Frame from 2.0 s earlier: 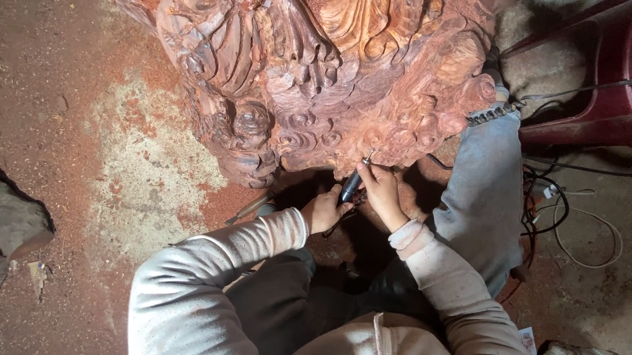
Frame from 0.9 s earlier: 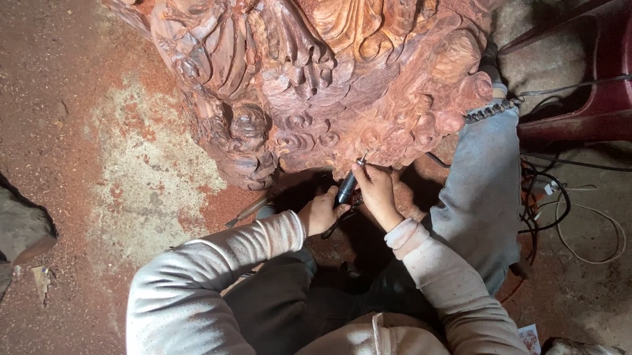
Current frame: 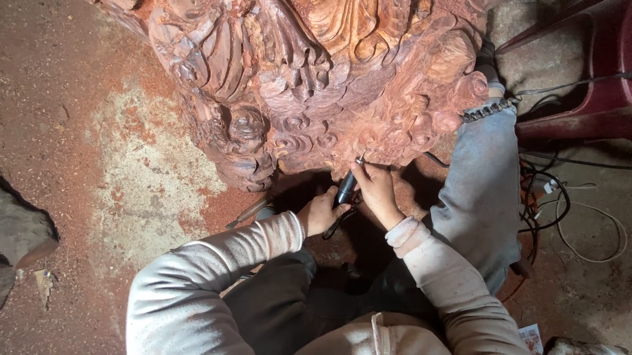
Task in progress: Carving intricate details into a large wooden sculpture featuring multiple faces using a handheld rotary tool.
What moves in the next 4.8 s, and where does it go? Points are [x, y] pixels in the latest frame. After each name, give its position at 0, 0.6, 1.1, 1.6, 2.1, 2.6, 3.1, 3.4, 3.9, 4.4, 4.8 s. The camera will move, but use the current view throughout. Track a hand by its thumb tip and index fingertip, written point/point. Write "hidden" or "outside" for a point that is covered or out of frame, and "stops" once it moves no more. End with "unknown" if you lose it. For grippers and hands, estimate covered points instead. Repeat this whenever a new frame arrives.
right hand: [351, 165]/[351, 186] [357, 165]/[358, 182] [361, 160]/[363, 181] [359, 161]/[360, 181] [364, 160]/[365, 181] [359, 161]/[361, 182] stops

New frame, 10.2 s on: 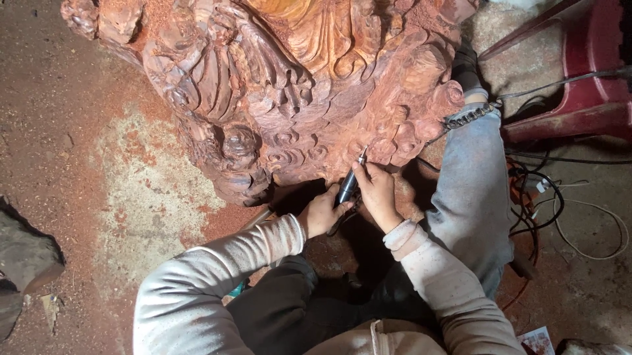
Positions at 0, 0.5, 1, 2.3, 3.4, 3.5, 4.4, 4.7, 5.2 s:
black handheld rotary carving tool: [347, 186] [348, 189] [331, 224] [365, 195] [361, 197] [362, 197] [359, 200] stops
left hand: [351, 205]/[342, 195] [351, 208]/[342, 197] [338, 235]/[336, 228] [364, 199]/[367, 211] [361, 202]/[365, 214] [362, 202]/[366, 214] [361, 205]/[365, 213] stops
right hand: [354, 163]/[356, 182] [354, 168]/[356, 186] [337, 204]/[334, 205] [364, 176]/[365, 183] [358, 180]/[366, 191] [359, 179]/[366, 190] [355, 183]/[364, 193] stops

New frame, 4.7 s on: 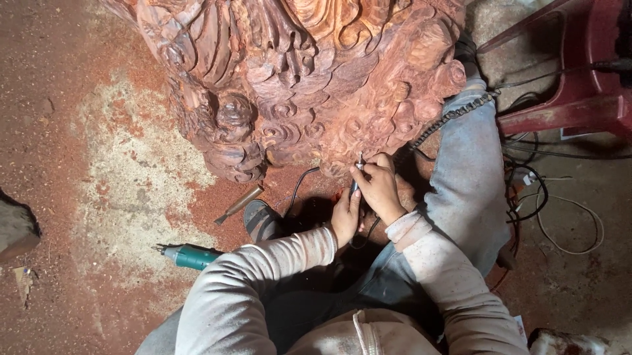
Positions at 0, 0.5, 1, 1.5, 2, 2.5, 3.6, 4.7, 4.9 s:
right hand: [351, 169]/[359, 177] [351, 169]/[361, 179] [365, 166]/[370, 178] [365, 162]/[367, 177] stops

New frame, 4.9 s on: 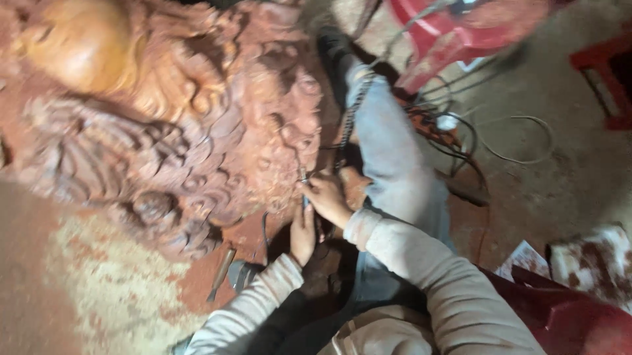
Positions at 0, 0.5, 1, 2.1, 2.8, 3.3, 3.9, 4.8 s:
left hand: [307, 207]/[314, 212] [312, 206]/[317, 214] [313, 205]/[319, 216] [316, 206]/[322, 213] [320, 208]/[327, 215] [315, 205]/[322, 210] [316, 210]/[323, 216] [320, 210]/[326, 215]
right hand: [298, 180]/[304, 189] [300, 180]/[308, 188] [301, 180]/[310, 185] [303, 189]/[315, 196] [305, 189]/[313, 194] [298, 187]/[309, 197] [299, 184]/[307, 193] [303, 193]/[311, 195]

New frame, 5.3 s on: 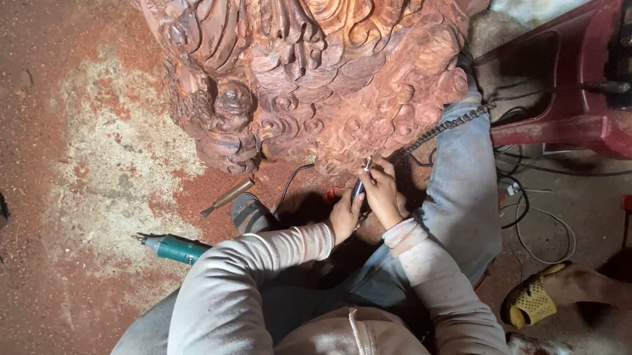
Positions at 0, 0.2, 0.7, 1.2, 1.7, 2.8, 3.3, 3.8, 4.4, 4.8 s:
black handheld rotary carving tool: [359, 186] [358, 188] [352, 185] [351, 177] [348, 175] [341, 168] [329, 171] [337, 170] stops
left hand: [360, 195]/[358, 202] [359, 195]/[358, 202] [355, 193]/[356, 200] [353, 181]/[351, 191] [351, 181]/[346, 188] [347, 175]/[337, 171] [332, 182]/[323, 177] [339, 178]/[331, 178] stops
right hand: [359, 171]/[360, 176] [358, 172]/[360, 178] [350, 169]/[355, 179] [355, 156]/[358, 174] [353, 156]/[355, 177] [354, 153]/[351, 175] [339, 156]/[335, 175] [344, 152]/[340, 163] stops

